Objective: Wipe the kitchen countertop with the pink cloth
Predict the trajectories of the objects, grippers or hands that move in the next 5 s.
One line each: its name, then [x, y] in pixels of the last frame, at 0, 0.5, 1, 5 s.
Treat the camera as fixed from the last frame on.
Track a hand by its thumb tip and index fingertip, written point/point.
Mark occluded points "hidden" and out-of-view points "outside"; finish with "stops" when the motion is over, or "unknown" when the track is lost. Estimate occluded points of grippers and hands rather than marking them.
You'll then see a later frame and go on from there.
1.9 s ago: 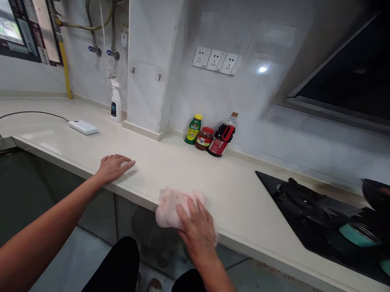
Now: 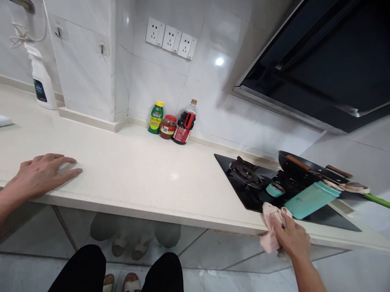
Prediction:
pink cloth: [274, 227] [216, 220] [234, 203] hidden
right hand: [272, 215]/[280, 216] [220, 208]/[214, 199] [230, 205]/[234, 202] unknown

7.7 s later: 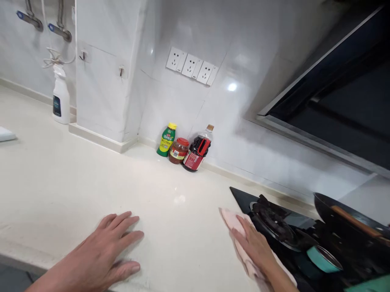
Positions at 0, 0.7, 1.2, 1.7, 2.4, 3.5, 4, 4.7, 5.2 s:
pink cloth: [245, 242] [179, 187] [186, 192] [240, 232] [205, 234] outside outside outside outside
left hand: [132, 265]/[143, 239] [131, 267]/[143, 241] [131, 260]/[141, 239] [134, 260]/[140, 239] [134, 250]/[137, 229] [135, 251]/[137, 232] stops
right hand: [235, 230]/[237, 219] [173, 179]/[176, 174] [184, 190]/[183, 183] [227, 220]/[231, 213] [202, 233]/[203, 216] outside/[255, 273] unknown

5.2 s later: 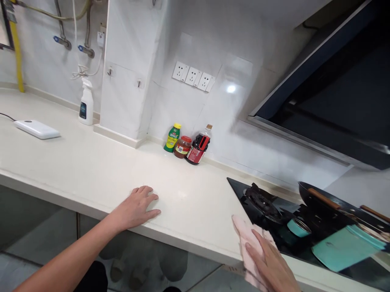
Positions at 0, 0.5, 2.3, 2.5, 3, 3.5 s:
pink cloth: [253, 248] [206, 208] hidden [177, 172] [172, 198] [213, 191]
left hand: [158, 211]/[157, 200] [159, 206]/[159, 196] [131, 200]/[134, 188] [132, 197]/[135, 187] [133, 197]/[133, 189] [135, 195]/[134, 188]
right hand: [248, 245]/[251, 231] [198, 203]/[203, 193] unknown

